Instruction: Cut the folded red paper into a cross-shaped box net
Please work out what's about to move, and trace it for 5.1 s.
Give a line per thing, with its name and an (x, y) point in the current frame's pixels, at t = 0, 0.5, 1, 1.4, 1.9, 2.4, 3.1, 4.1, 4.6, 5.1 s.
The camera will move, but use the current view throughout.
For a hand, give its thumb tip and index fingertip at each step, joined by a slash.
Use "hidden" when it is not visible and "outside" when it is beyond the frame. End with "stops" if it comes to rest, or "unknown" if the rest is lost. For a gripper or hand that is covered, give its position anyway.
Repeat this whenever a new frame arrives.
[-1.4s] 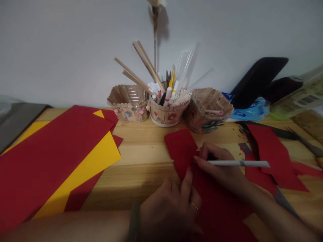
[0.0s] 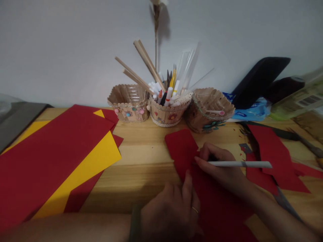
white marker pen: (233, 164) (230, 170) (228, 170) (227, 170) (226, 169) (227, 169) (229, 170) (227, 171) (228, 170) (231, 170)
left hand: (206, 226)/(192, 186) (206, 217)/(191, 188) (204, 216)/(193, 186) (208, 221)/(192, 191) (208, 223)/(193, 190) (203, 215)/(193, 188) (204, 215)/(194, 189) (205, 218)/(193, 189) (202, 214)/(192, 189) (205, 218)/(192, 188)
right hand: (194, 156)/(208, 164) (192, 162)/(205, 171) (192, 161)/(204, 170) (190, 160)/(203, 169) (191, 161)/(202, 168) (191, 160)/(204, 168) (194, 161)/(206, 170) (191, 161)/(203, 169) (193, 162)/(205, 171) (196, 162)/(208, 170)

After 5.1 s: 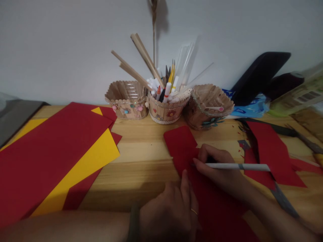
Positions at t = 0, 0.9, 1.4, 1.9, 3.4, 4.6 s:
white marker pen: (230, 166) (236, 171) (233, 172) (235, 171) (235, 177) (236, 176)
left hand: (203, 213)/(191, 184) (199, 210)/(192, 193) (195, 206)/(192, 193) (196, 207)/(192, 193) (202, 214)/(193, 190) (203, 212)/(193, 189)
right hand: (195, 159)/(207, 167) (198, 157)/(209, 165) (196, 158)/(206, 167) (197, 159)/(208, 167) (195, 164)/(206, 174) (199, 165)/(211, 175)

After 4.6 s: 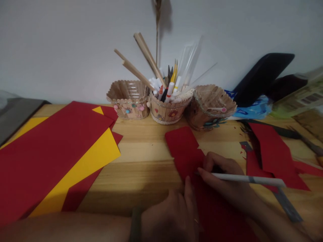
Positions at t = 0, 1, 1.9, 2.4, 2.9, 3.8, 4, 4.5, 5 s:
white marker pen: (239, 178) (241, 176) (235, 181) (235, 181) (248, 178) (245, 177) (246, 178) (245, 178) (237, 179)
red cross-shaped paper box net: (214, 210) (214, 211) (215, 212) (214, 213) (214, 213) (215, 215) stops
right hand: (201, 166)/(214, 177) (203, 162)/(214, 172) (195, 167)/(205, 178) (194, 167)/(206, 177) (204, 166)/(219, 176) (204, 162)/(214, 172) (206, 165)/(217, 175) (202, 167)/(215, 177) (198, 170)/(210, 179)

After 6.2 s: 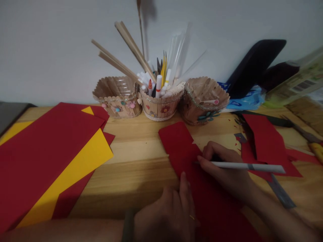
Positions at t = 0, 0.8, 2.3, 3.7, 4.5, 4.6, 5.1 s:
white marker pen: (239, 166) (256, 150) hidden (242, 168) (253, 164) (257, 164) (222, 155)
red cross-shaped paper box net: (210, 210) (208, 198) (190, 196) (191, 196) (200, 194) stops
left hand: (202, 212)/(191, 186) (199, 211)/(190, 184) (185, 241)/(185, 213) outside/(191, 241) (199, 237)/(198, 209) (198, 233)/(197, 206) (199, 238)/(197, 211)
right hand: (199, 156)/(211, 165) (214, 136)/(227, 149) unknown

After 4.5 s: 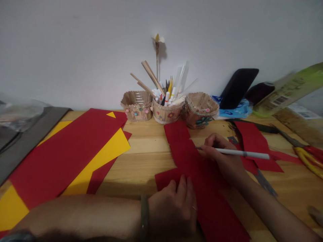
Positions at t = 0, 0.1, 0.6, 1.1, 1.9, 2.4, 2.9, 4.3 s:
white marker pen: (233, 152) (235, 151) (215, 150) (227, 153) (225, 151) (223, 151) (220, 152) (220, 154)
red cross-shaped paper box net: (197, 177) (198, 177) (198, 176) (196, 166) (192, 162) stops
left hand: (195, 205)/(196, 190) (195, 204)/(195, 189) (196, 206)/(195, 192) (190, 190)/(192, 177) (187, 182)/(190, 170) (187, 185)/(189, 172) (187, 187)/(187, 172) (191, 185)/(188, 179)
right hand: (202, 146)/(212, 151) (203, 143)/(212, 149) (197, 142)/(196, 140) (201, 138)/(202, 137) (195, 145)/(202, 150) (197, 151)/(205, 154) (193, 150)/(202, 152) (194, 150)/(204, 154)

